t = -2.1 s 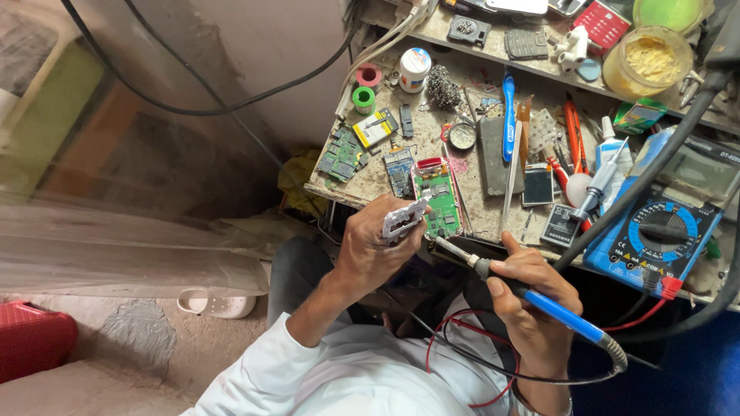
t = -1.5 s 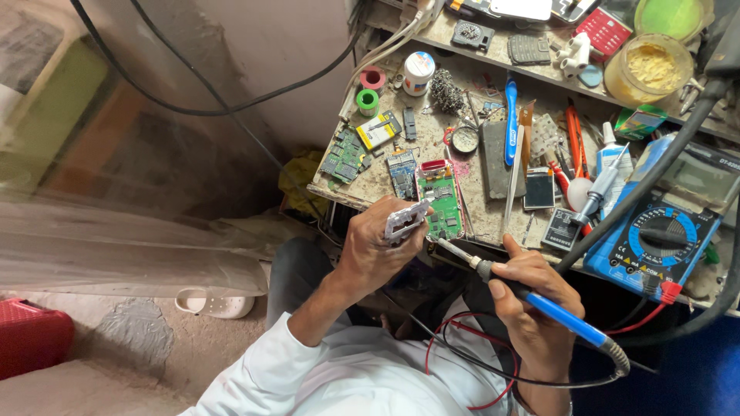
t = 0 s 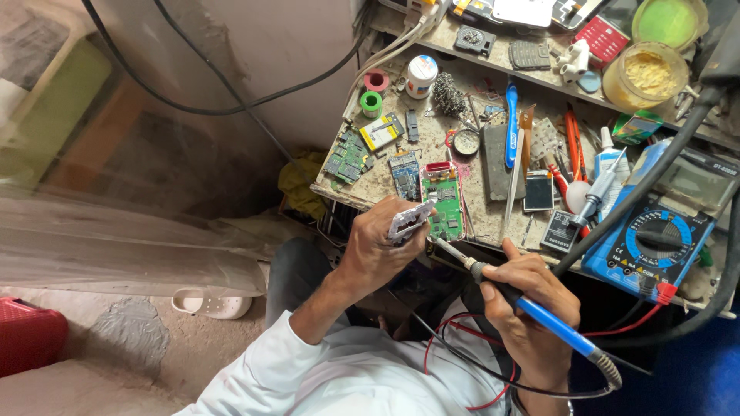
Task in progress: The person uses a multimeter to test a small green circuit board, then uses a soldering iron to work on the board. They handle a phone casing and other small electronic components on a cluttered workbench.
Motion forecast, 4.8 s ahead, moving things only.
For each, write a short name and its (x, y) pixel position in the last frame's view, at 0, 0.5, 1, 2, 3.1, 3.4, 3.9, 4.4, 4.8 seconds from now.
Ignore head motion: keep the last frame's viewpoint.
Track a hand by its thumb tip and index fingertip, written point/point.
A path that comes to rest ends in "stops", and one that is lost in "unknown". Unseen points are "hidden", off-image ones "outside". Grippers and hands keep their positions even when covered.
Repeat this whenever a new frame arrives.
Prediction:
blue soldering iron: (517, 298) (516, 298) (517, 300) (508, 309) (580, 310) (489, 283) (458, 262) (464, 256) (501, 256)
white phone inner frame: (409, 220) (410, 218) (411, 218) (409, 217) (406, 212) (403, 204) (397, 200) (402, 200) (405, 198)
left hand: (426, 226)/(427, 213) (426, 225)/(427, 212) (427, 225)/(428, 212) (426, 225)/(423, 212) (425, 224)/(416, 209) (424, 216)/(418, 192) (417, 216)/(391, 165) (423, 244)/(425, 222) (423, 238)/(424, 222)
right hand: (484, 283)/(487, 270) (484, 284)/(487, 271) (484, 285)/(488, 272) (475, 287)/(479, 275) (569, 311)/(573, 282) (461, 270)/(471, 260) (427, 243)/(446, 246) (434, 239)/(453, 239) (464, 249)/(487, 253)

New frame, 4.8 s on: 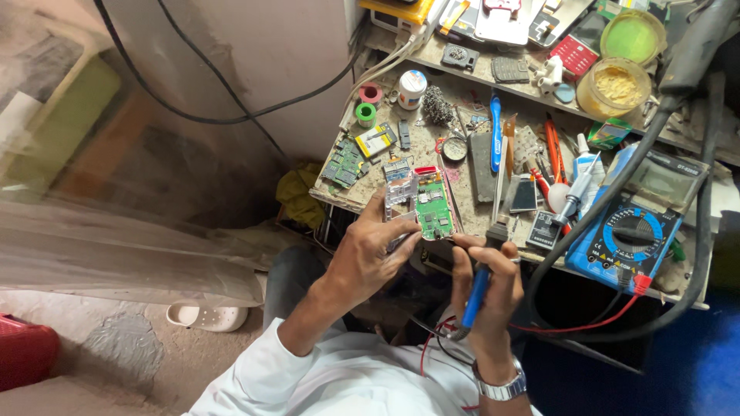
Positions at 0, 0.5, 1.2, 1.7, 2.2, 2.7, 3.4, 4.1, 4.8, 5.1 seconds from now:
blue soldering iron: (489, 254) (503, 275) (525, 285) (525, 284) (524, 284) (530, 282) (537, 281) (535, 276) stops
white phone inner frame: (400, 202) (412, 206) (423, 202) (430, 201) (434, 201) (439, 205) (445, 199) (444, 189) (442, 187) (447, 191)
green circuit board in red phone casing: (432, 205) (432, 205) (432, 205) (442, 204) (444, 203) (441, 198) (442, 194) (438, 193) (445, 197) (445, 195)
left hand: (417, 239)/(418, 224) (420, 241)/(417, 229) (427, 239)/(424, 227) (429, 238)/(428, 225) (430, 237)/(428, 227) (435, 239)/(432, 229) (440, 235)/(439, 226) (441, 223)/(435, 222) stops
right hand: (455, 249)/(476, 252) (496, 273)/(504, 250) (514, 270)/(516, 270) (514, 270)/(518, 268) (509, 270)/(514, 268) (515, 269)/(518, 265) (522, 267)/(527, 265) (524, 263)/(530, 263) (521, 263)/(527, 264) (516, 262)/(521, 262)

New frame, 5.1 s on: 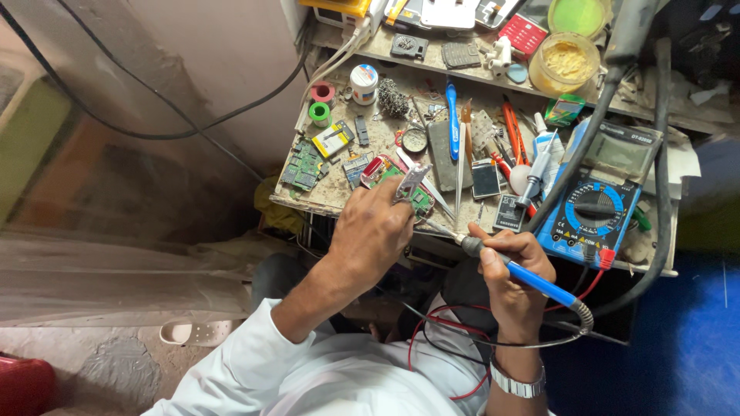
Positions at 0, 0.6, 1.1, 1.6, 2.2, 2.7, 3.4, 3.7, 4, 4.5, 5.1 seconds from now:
blue soldering iron: (501, 261) (505, 263) (496, 263) (485, 249) (434, 227) (458, 238) (497, 273) (496, 265) (495, 262) stops
white phone inner frame: (410, 184) (393, 187) (386, 191) (388, 188) (391, 183) (400, 183) (411, 187) stops
left hand: (410, 217)/(404, 214) (391, 213)/(406, 173) (394, 208)/(395, 168) (408, 225)/(406, 202) (410, 221)/(411, 203) (407, 221)/(402, 214) (401, 221)/(397, 221) (404, 221)/(400, 221) (405, 221)/(403, 218) stops
right hand: (485, 249)/(490, 248) (490, 251)/(495, 252) (481, 255)/(488, 243) (458, 254)/(470, 237) (420, 237)/(419, 214) (432, 231)/(448, 229) (483, 260)/(486, 252) (484, 251)/(482, 246) (480, 250)/(479, 242) (478, 249)/(476, 241) (472, 251)/(474, 244)

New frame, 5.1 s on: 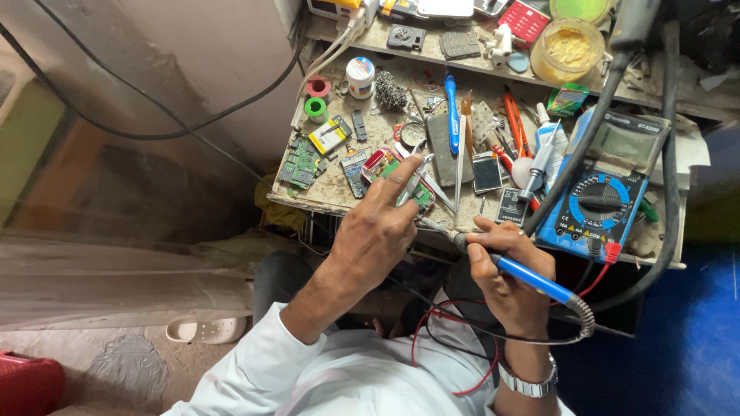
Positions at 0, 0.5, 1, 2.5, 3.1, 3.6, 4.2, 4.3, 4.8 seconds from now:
blue soldering iron: (493, 258) (479, 272) (491, 265) (495, 258) (562, 276) (569, 279) (559, 268) (534, 256) (369, 211)
white phone inner frame: (414, 179) (414, 180) (414, 180) (414, 180) (410, 178) (409, 177) (397, 178) stops
left hand: (407, 217)/(407, 211) (405, 218)/(409, 209) (407, 220)/(408, 212) (408, 220)/(411, 210) (407, 215)/(405, 211) (406, 211)/(400, 213) (403, 218)/(398, 174) (399, 214)/(390, 171) (353, 299)/(369, 275)
right hand: (474, 247)/(476, 239) (457, 254)/(457, 247) (476, 253)/(480, 245) (477, 250)/(479, 239) (555, 267)/(563, 259) (556, 267)/(569, 265) (525, 266)/(548, 264) (501, 250)/(517, 253) (369, 242)/(335, 202)

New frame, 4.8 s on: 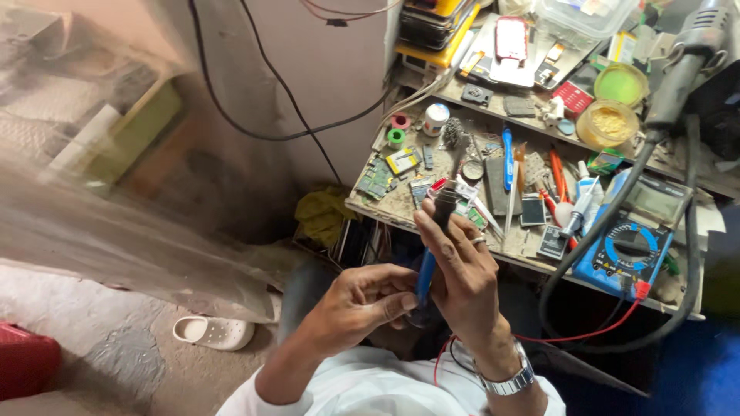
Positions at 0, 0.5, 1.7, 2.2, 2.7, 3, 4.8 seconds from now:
blue soldering iron: (438, 225) (385, 217) (345, 224) (343, 222) (344, 218) (337, 207) hidden
left hand: (413, 300)/(423, 284) (386, 293)/(398, 271) (368, 291)/(381, 267) (368, 292)/(378, 264) (368, 293)/(379, 266) (328, 278)/(338, 250) unknown
right hand: (432, 252)/(421, 210) (413, 277)/(416, 261) (376, 288)/(386, 271) (376, 287)/(378, 272) (373, 290)/(382, 268) (380, 280)/(394, 258) unknown

